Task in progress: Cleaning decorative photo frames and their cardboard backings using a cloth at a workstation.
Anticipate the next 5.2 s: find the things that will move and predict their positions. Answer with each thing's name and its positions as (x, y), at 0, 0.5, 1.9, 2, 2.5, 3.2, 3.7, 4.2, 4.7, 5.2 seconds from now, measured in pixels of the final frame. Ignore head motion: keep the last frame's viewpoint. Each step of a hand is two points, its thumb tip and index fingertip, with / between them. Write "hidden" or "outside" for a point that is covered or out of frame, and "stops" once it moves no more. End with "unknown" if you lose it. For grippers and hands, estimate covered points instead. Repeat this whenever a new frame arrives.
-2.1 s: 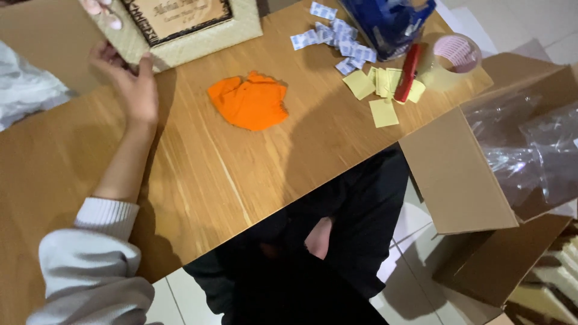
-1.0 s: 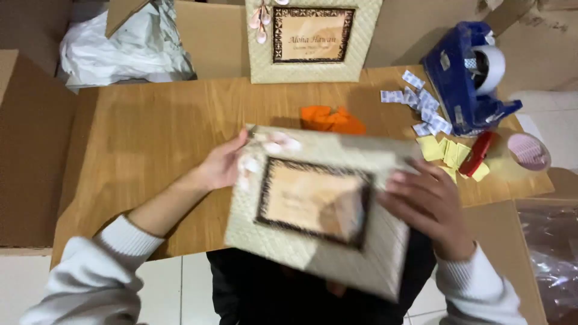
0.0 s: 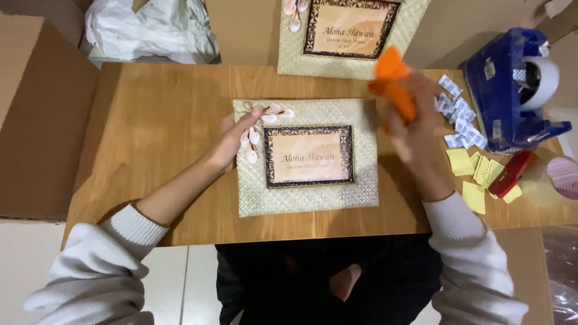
woven photo frame with shell flowers: (308, 156) (312, 160) (313, 160) (313, 163) (312, 160) (306, 155) (295, 147) (297, 146) (321, 153) (311, 145)
orange cloth: (394, 83) (300, 116) (274, 118) (275, 118) (264, 134) (267, 139) (262, 141) (269, 193) (262, 118) (255, 141)
left hand: (265, 106)/(266, 112) (276, 129)/(270, 114) (273, 132)/(271, 124) (273, 127)/(272, 124) (238, 96)/(278, 107) (239, 97)/(261, 115) (227, 91)/(247, 109) (226, 90)/(246, 104) (229, 103)/(270, 106) (246, 108)/(256, 115)
right hand: (384, 99)/(390, 81) (306, 132)/(294, 109) (292, 121)/(268, 119) (294, 121)/(270, 117) (281, 137)/(264, 138) (275, 141)/(260, 138) (271, 147)/(252, 137) (266, 194)/(259, 199) (263, 134)/(244, 125) (253, 164)/(237, 164)

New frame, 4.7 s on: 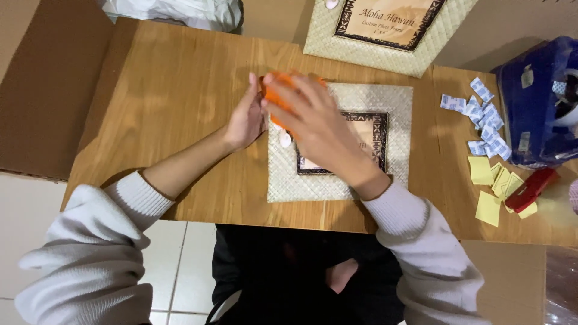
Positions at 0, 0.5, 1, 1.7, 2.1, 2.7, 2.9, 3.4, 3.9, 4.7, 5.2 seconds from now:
woven photo frame with shell flowers: (340, 143) (331, 133) (315, 104) (315, 113) (313, 114) (315, 121) stops
orange cloth: (287, 97) (279, 121) (280, 182) (274, 158) (371, 158) (374, 83) (365, 101) (376, 199) (354, 92) (301, 92) (303, 153)
left hand: (252, 77)/(292, 86) (269, 84)/(278, 94) (243, 58)/(266, 57) (277, 88)/(268, 74) (278, 88)/(269, 75) (272, 89)/(271, 79) (270, 90)/(269, 81) (269, 88)/(268, 78) (275, 90)/(269, 73) (254, 60)/(264, 59) (270, 68)/(266, 62)
right hand: (286, 115)/(268, 101) (275, 145)/(257, 143) (298, 182)/(287, 201) (290, 176)/(256, 179) (374, 187)/(347, 172) (378, 107)/(380, 71) (370, 132)/(362, 96) (382, 224)/(363, 200) (337, 127)/(339, 88) (296, 127)/(292, 87) (309, 173)/(291, 164)

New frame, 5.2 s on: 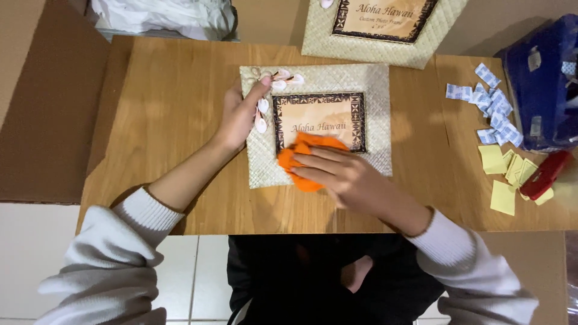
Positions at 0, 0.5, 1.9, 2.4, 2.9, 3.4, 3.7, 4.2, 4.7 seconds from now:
orange cloth: (310, 158) (365, 159) (298, 103) (374, 129) (335, 63) (358, 82) (388, 72) (397, 82) (402, 79)
left hand: (269, 76)/(265, 69) (272, 77)/(267, 73) (269, 76)/(267, 74) (272, 78)/(269, 74) (269, 79)/(271, 75) (271, 82)/(274, 75) (274, 85)/(277, 78) (271, 80)/(272, 75) (275, 82)/(273, 79)
right hand: (317, 178)/(298, 170) (375, 174)/(357, 166) (307, 121)/(284, 114) (376, 161)/(364, 145) (350, 87)/(327, 58) (356, 87)/(353, 67) (378, 69)/(377, 77) (397, 76)/(391, 77) (395, 67)/(401, 84)

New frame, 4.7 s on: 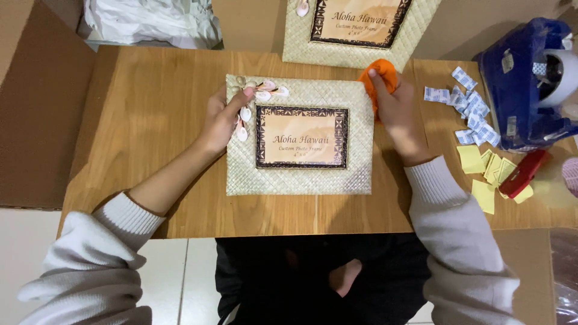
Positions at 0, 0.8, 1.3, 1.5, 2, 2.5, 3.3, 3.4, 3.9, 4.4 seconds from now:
woven photo frame with shell flowers: (301, 136) (299, 134) (294, 122) (294, 123) (296, 119) (302, 135) (289, 115) (290, 114) (280, 95) (279, 87)
orange cloth: (379, 83) (374, 89) (349, 86) (355, 107) (388, 83) (384, 92) (367, 108) (372, 108) (370, 108) (374, 102)
left hand: (252, 88)/(251, 85) (250, 85)/(249, 90) (238, 80)/(245, 87) (239, 79)/(247, 86) (239, 80)/(241, 84) (246, 92)/(249, 87) (228, 79)/(231, 77) (226, 79)/(230, 77) (209, 71)/(216, 67) (198, 68)/(216, 59)
right hand: (372, 72)/(378, 88) (366, 94)/(369, 74) (353, 106)/(343, 77) (365, 130)/(338, 103) (388, 78)/(380, 73) (377, 76)/(382, 90) (356, 96)/(356, 108) (357, 96)/(364, 110) (355, 96)/(373, 113) (360, 91)/(363, 94)

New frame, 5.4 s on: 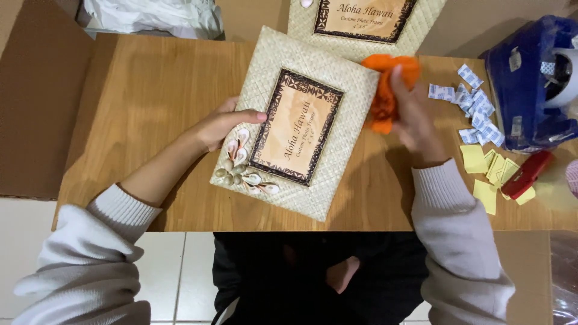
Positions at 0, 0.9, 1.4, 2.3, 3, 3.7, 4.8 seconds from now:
woven photo frame with shell flowers: (296, 126) (296, 124) (293, 111) (271, 85) (270, 77) (285, 92) (297, 105)
orange cloth: (389, 88) (401, 79) (375, 100) (351, 122) (353, 126) (358, 124) (360, 137)
left hand: (264, 120)/(274, 105) (267, 115)/(271, 105) (263, 105)/(265, 97) (243, 83)/(236, 82) (241, 75)/(238, 71) (262, 103)/(254, 92) (268, 112)/(264, 104)
right hand: (393, 69)/(377, 68) (399, 65)/(396, 64) (365, 78)/(360, 95) (333, 118)/(338, 118) (338, 123)/(338, 121) (356, 90)/(345, 100) (335, 117)/(334, 101)

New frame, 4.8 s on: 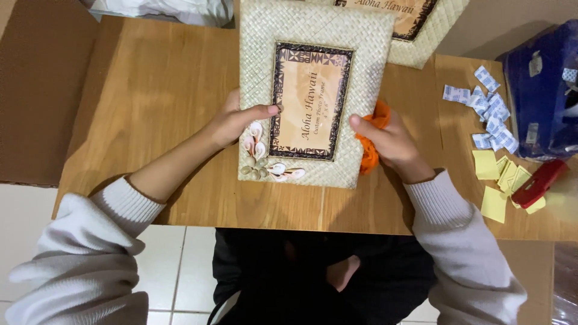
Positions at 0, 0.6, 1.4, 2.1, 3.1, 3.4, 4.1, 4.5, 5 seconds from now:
woven photo frame with shell flowers: (311, 101) (313, 103) (317, 132) (318, 129) (309, 144) (318, 149) (322, 124) (319, 132) (331, 131)
orange cloth: (373, 137) (378, 131) (422, 92) (408, 87) (373, 97) (366, 104) (412, 103) (403, 116) (419, 88)
left hand: (282, 108)/(277, 99) (285, 105)/(275, 104) (288, 128)/(291, 120) (284, 109)/(295, 86) (217, 46)/(283, 56) (286, 103)/(280, 56) (359, 71)/(337, 67) (344, 72)/(337, 83) (324, 93)/(343, 71)
right hand: (349, 115)/(348, 99) (354, 111)/(360, 101) (405, 73)/(409, 69) (391, 72)/(394, 69) (352, 107)/(366, 69) (355, 114)/(356, 88) (440, 54)/(411, 81) (369, 114)/(375, 107) (394, 90)/(407, 79)

